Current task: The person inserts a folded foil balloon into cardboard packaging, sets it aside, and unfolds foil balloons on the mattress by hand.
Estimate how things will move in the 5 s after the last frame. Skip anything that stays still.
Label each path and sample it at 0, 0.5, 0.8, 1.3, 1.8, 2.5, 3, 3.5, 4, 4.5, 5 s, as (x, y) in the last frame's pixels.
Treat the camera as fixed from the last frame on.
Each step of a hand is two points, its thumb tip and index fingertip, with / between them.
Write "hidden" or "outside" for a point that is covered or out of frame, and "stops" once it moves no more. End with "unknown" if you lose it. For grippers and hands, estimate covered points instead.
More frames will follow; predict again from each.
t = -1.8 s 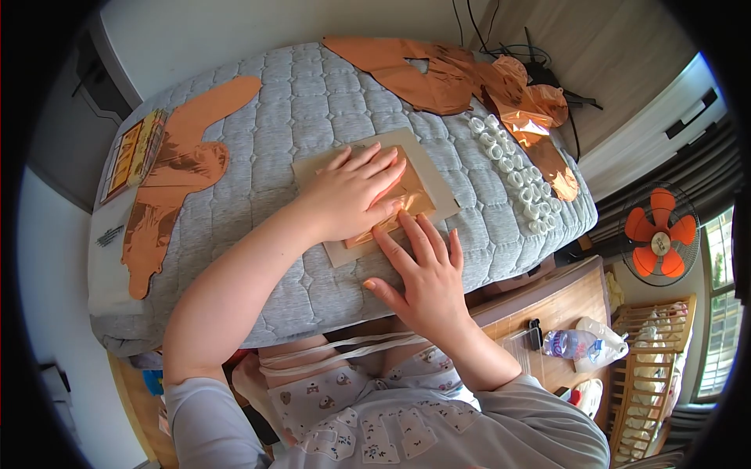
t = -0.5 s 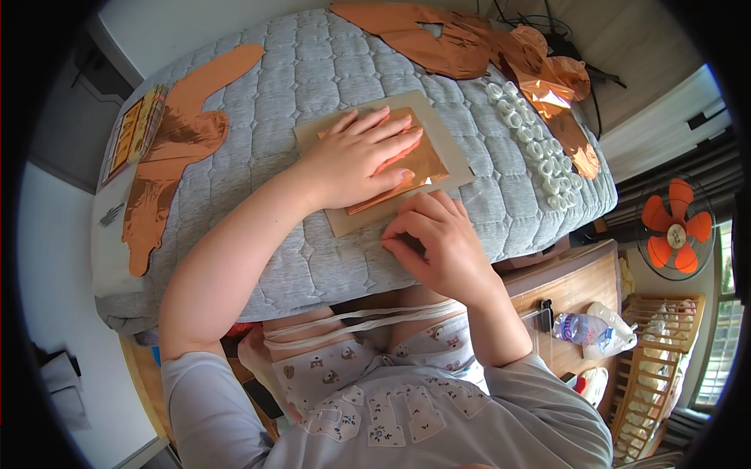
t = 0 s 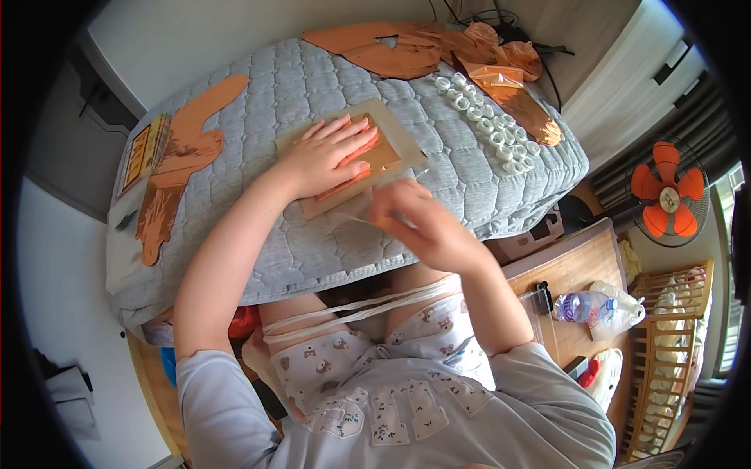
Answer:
cardboard package with folded copper foil balloon: (358, 157) (353, 198) (346, 213) (351, 218) (343, 222) (337, 219) (335, 224) (335, 230) (314, 270) (335, 270) (421, 311)
left hand: (362, 169)/(372, 130) (359, 223)/(375, 174) (355, 242)/(373, 189) (335, 309)/(327, 279) (312, 294)/(310, 283) (297, 286)/(291, 273) (288, 283)/(283, 268) (282, 284)/(275, 266) (326, 319)/(344, 295) (300, 307)/(307, 300) (361, 357)/(364, 339)
right hand: (385, 225)/(387, 222) (448, 239)/(452, 200) (411, 250)/(408, 235) (425, 255)/(421, 248) (414, 259)/(412, 251) (409, 253)/(415, 253) (412, 253)/(422, 246) (413, 250)/(413, 236) (381, 294)/(381, 289) (393, 302)/(392, 297) (466, 290)/(467, 279)

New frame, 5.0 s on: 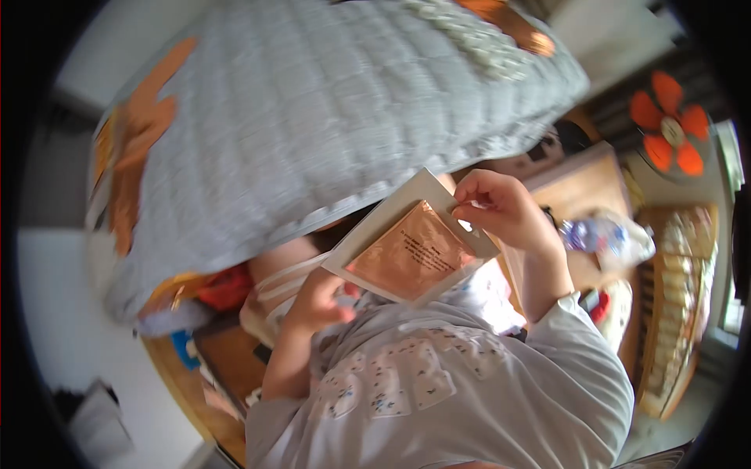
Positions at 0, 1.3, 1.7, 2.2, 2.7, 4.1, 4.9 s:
cardboard package with folded copper foil balloon: (411, 244) (554, 256) (548, 251) stops
thin clear adhesive backing strip: hidden hidden hidden (401, 366) (413, 371) (348, 326) (312, 292)
left hand: (349, 306)/(352, 284) (265, 357)/(243, 348) (369, 368)/(352, 353) (402, 374)/(407, 364) (262, 353)/(238, 352) (345, 342)/(342, 329) (301, 306)/(296, 297)
right hand: (460, 214)/(459, 200) (575, 225)/(573, 218) (502, 325)/(491, 327) (404, 384)/(401, 381) (415, 372)/(412, 367) (360, 324)/(353, 319) (328, 276)/(325, 281)

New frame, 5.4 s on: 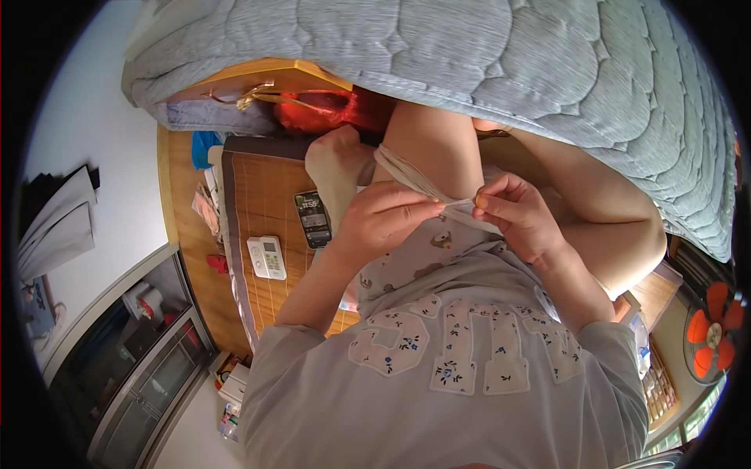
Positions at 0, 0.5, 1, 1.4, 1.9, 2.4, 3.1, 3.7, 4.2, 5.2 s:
thin clear adhesive backing strip: (459, 203) (352, 125) hidden hidden hidden hidden hidden hidden hidden hidden
red plastic bag: (329, 113) (315, 109) (307, 118) (316, 119) (320, 120) (316, 111) stops
left hand: (423, 211)/(435, 204) (331, 110)/(321, 119) (333, 141)/(330, 143) (345, 144)/(339, 150) (343, 144)/(335, 150) (524, 235)/(556, 225) unknown
right hand: (483, 197)/(483, 194) (371, 131)/(365, 123) (334, 128)/(332, 123) (347, 134)/(340, 129) (349, 129)/(342, 115) unknown

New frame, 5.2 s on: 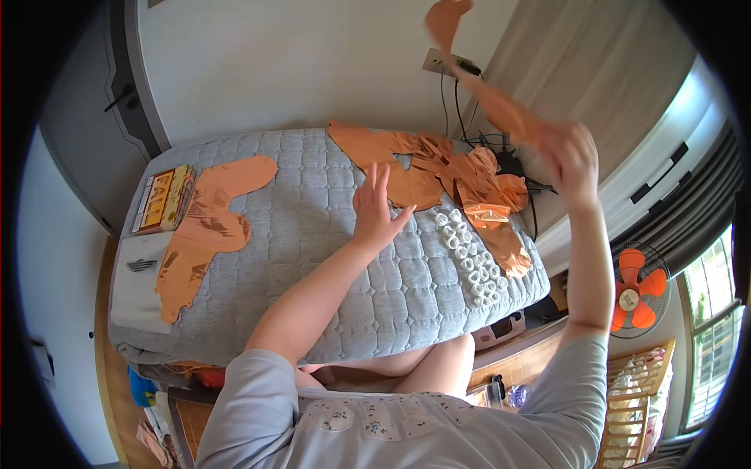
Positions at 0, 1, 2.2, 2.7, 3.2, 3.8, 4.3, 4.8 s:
copper foil letter A balloon: (499, 106) (309, 287) (308, 232) stops
copper foil letter F balloon: (205, 225) (205, 225) (205, 225) (206, 221) (204, 226) (278, 115) (348, 198) (373, 268)
left hand: (413, 211)/(390, 171) (258, 302)/(253, 296) (175, 326)/(143, 315) (174, 333)/(152, 313) (176, 330)/(158, 312) (176, 328)/(175, 321) (239, 330)/(234, 316) (321, 333)/(318, 308)
right hand: (545, 142)/(545, 134) (373, 245)/(386, 215) (236, 285)/(226, 261) (173, 325)/(172, 317) (167, 307)/(173, 303) (318, 84)/(312, 87) (338, 294)/(328, 282) (364, 338)/(360, 334)

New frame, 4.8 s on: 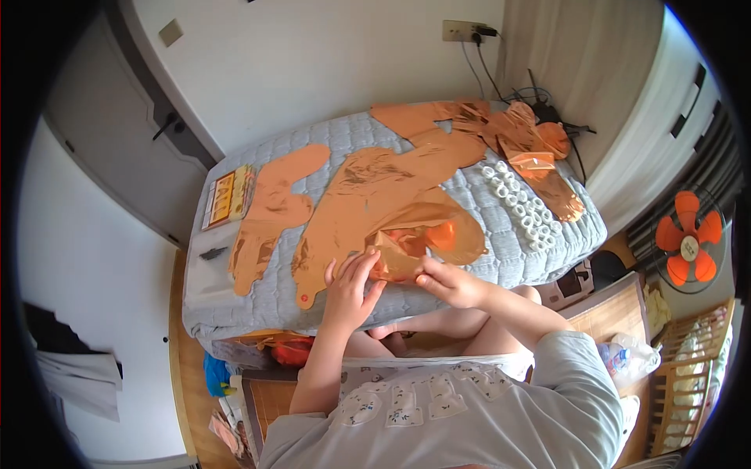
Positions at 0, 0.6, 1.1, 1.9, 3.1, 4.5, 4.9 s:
copper foil letter F balloon: (425, 217) (425, 182) stops
left hand: (381, 282)/(377, 258) (482, 271)/(486, 257) (555, 232)/(548, 216) (566, 202)/(562, 198) (564, 200)/(561, 195) (569, 200)/(569, 191) (561, 201)/(558, 194)
right hand: (420, 280)/(417, 279) (577, 225)/(573, 214) (573, 214)/(572, 209) (575, 201)/(572, 201) (575, 201)/(572, 199) (572, 205)/(573, 198) (574, 171)/(572, 165)

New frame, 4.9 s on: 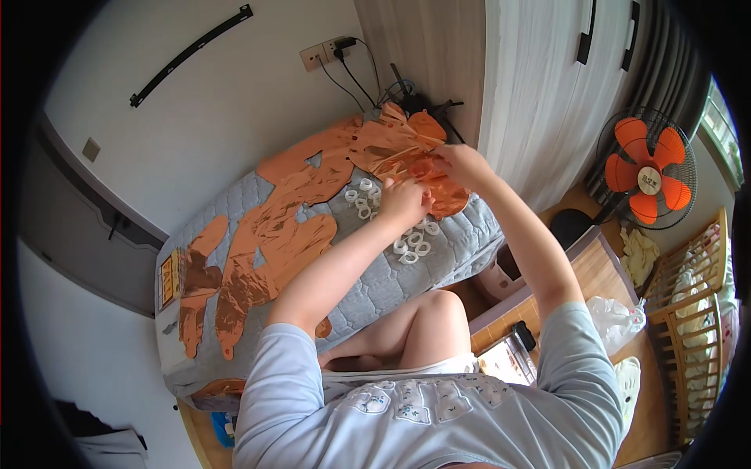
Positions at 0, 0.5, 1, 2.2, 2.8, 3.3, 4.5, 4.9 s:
copper foil letter L balloon: (405, 152) (394, 66) hidden (246, 175) (281, 271) (278, 263) (265, 270) (268, 269)
right hand: (437, 160)/(435, 154) (435, 0)/outside unknown

